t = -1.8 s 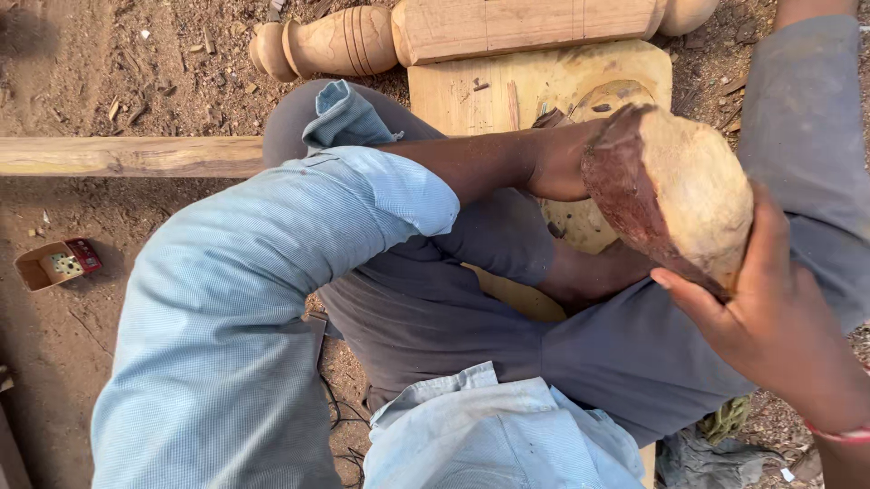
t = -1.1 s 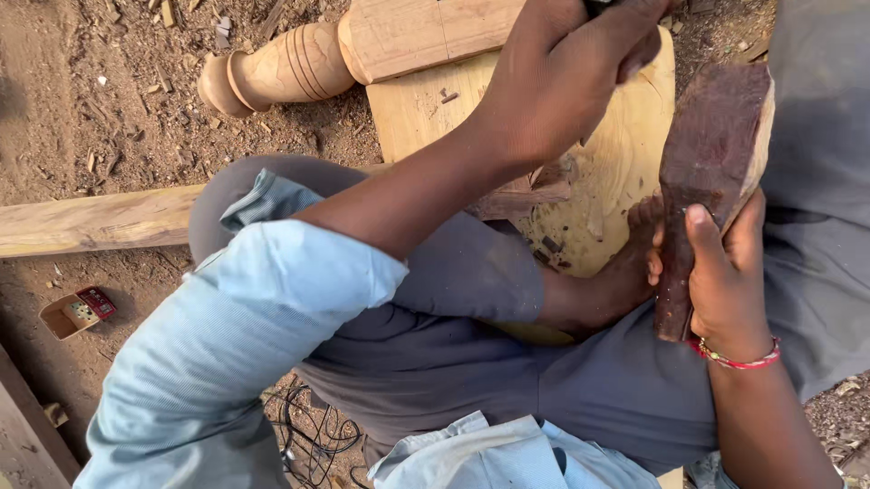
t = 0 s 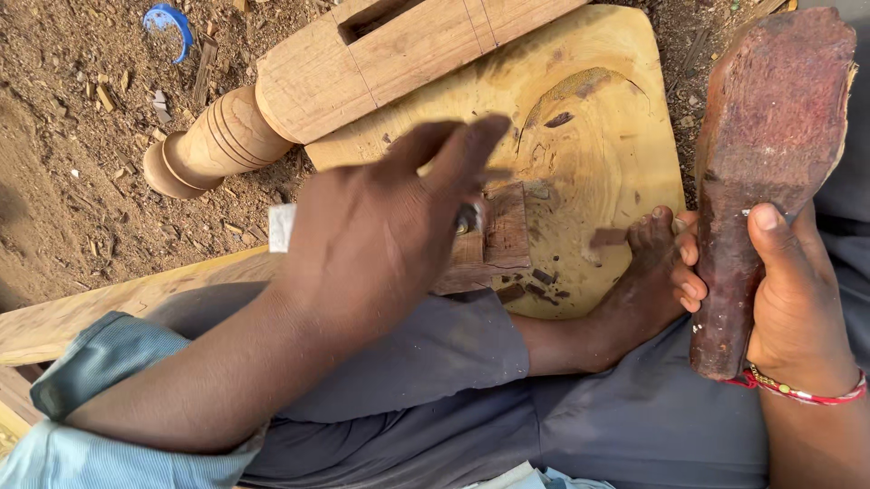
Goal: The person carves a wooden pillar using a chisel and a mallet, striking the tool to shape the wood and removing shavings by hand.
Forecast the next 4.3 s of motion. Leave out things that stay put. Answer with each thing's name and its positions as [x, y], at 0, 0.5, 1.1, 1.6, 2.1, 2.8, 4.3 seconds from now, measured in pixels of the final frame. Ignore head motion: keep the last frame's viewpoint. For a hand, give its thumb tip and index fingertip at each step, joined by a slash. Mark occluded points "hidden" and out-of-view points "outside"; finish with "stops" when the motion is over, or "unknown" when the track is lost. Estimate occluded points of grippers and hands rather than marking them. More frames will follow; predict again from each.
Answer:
wooden mallet: [764, 163] [785, 156] [738, 137] [762, 127] [815, 179] [794, 191] [784, 111]
metal chisel: [288, 227] [287, 213] [476, 176] [404, 166] [690, 5] outside hidden
left hand: [456, 213]/[492, 142] [431, 204]/[428, 162] [464, 199]/[462, 181] [461, 138]/[439, 118] [672, 59]/[672, 43] [587, 4]/outside unknown
right hand: [773, 210]/[736, 186] [791, 198]/[721, 200] [758, 228]/[769, 193] [796, 247]/[803, 208] [845, 204]/[740, 217] [807, 173]/[722, 187] [770, 130]/[722, 158]

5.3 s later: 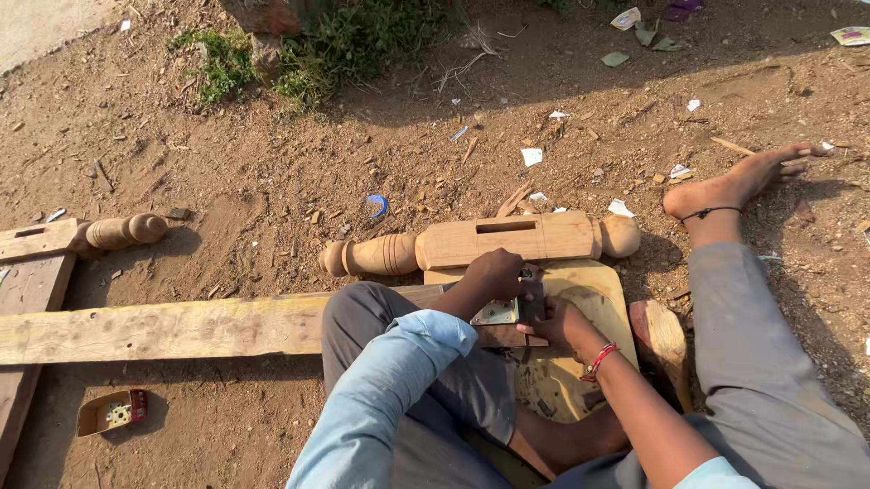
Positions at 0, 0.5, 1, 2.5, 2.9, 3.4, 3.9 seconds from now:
metal chisel: [525, 276] [514, 280] [443, 265] [557, 262] [563, 267] [563, 277] [567, 292]
long wooden plank with metal bracket: [245, 327] [244, 334] [254, 326] [268, 313] stops
left hand: [530, 298]/[512, 279] [525, 308]/[497, 303] [522, 299]/[506, 277] [588, 261]/[577, 268] [596, 263]/[586, 275] [590, 271]/[579, 283] [593, 287]/[585, 291]
right hand: [518, 328]/[531, 319] [533, 344]/[532, 316] [545, 305]/[546, 282] [541, 313]/[544, 293] [539, 309]/[534, 293] [546, 312]/[548, 274] [558, 329]/[558, 312]

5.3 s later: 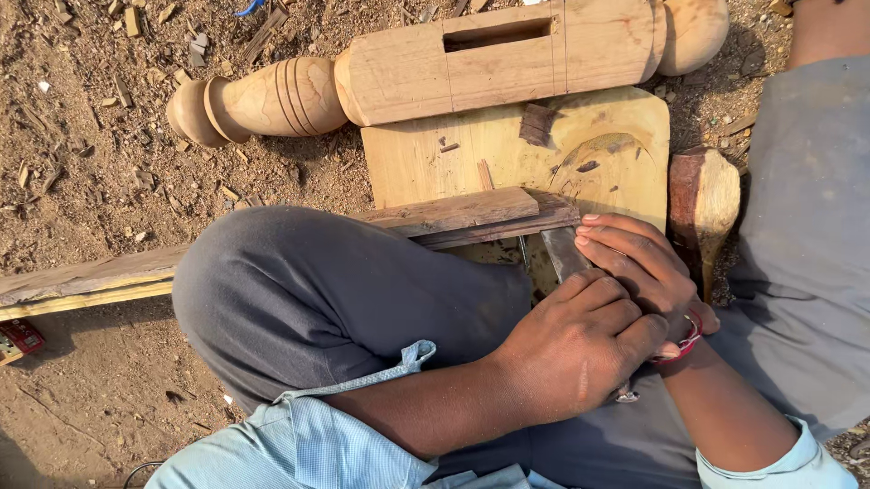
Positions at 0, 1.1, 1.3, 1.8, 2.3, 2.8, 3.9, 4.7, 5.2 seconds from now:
wooden mallet: [704, 206] [704, 206] [716, 194] [757, 220] [627, 409] [704, 455] [638, 351] [663, 344] outside
metal chisel: [571, 261] [573, 273] [575, 271] [580, 287] [593, 348] [593, 320] hidden hidden [615, 222]
left hand: [657, 360]/[645, 336] [634, 371]/[637, 353] [618, 375]/[635, 357] [614, 364]/[633, 354] [589, 358]/[632, 340] [583, 326]/[622, 314] [584, 269]/[612, 274] [605, 250]/[625, 229] [593, 239]/[612, 230]
right hand: [596, 289]/[583, 240] [659, 216]/[705, 179] [689, 201]/[782, 157] [734, 239]/[857, 183] [635, 329]/[712, 266] [620, 345]/[702, 271] [644, 445]/[782, 374] [638, 432]/[732, 341] [765, 462]/outside

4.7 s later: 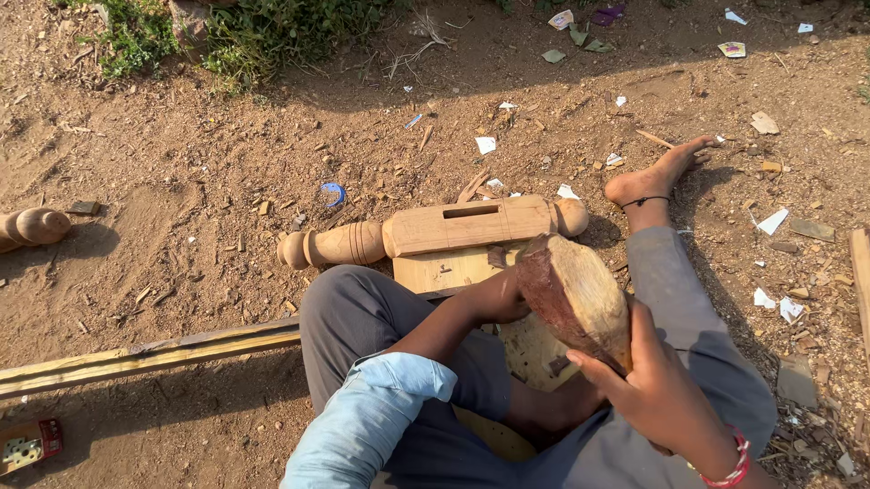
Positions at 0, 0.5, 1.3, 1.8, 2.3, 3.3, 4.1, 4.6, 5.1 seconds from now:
wooden mallet: [576, 302] [674, 277] [660, 273] [698, 344] [690, 351] [649, 322] [651, 282] [609, 278] [630, 283]
metal chisel: hidden [538, 254] [542, 254] [541, 238] [537, 234] [542, 232] [528, 244] [510, 291] [550, 232]
left hand: [545, 295]/[555, 280] [528, 267]/[539, 261] [532, 256]/[546, 243] [531, 252]/[541, 244] [531, 250]/[540, 245] [533, 247]/[539, 242] [532, 238]/[556, 220] [530, 322]/[522, 316] [557, 240]/[559, 228]
right hand: [571, 347]/[610, 286] [641, 333]/[691, 292] [602, 335]/[654, 279] [617, 346]/[674, 280] [612, 342]/[673, 271] [582, 318]/[622, 276] [625, 316]/[648, 288] [607, 294]/[616, 291] [644, 294]/[613, 311]

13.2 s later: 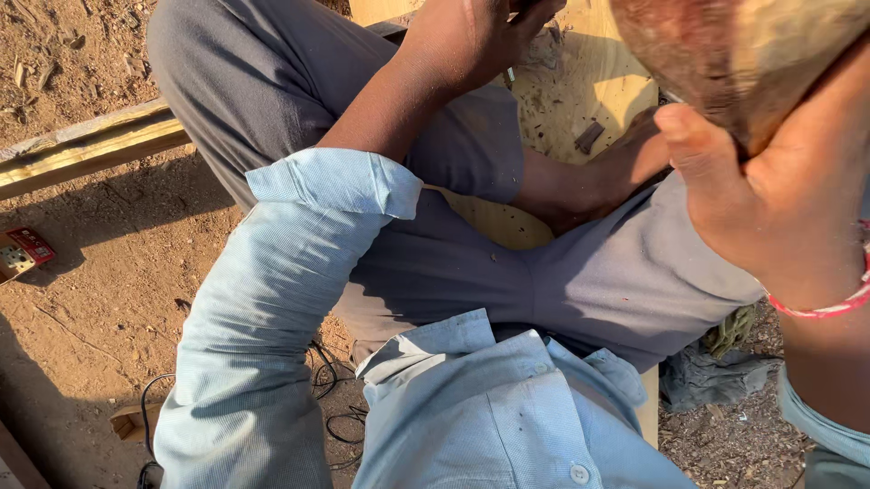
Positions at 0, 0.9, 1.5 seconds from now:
right hand: [675, 106]/[740, 38] [686, 156]/[749, 68] [621, 100]/outside

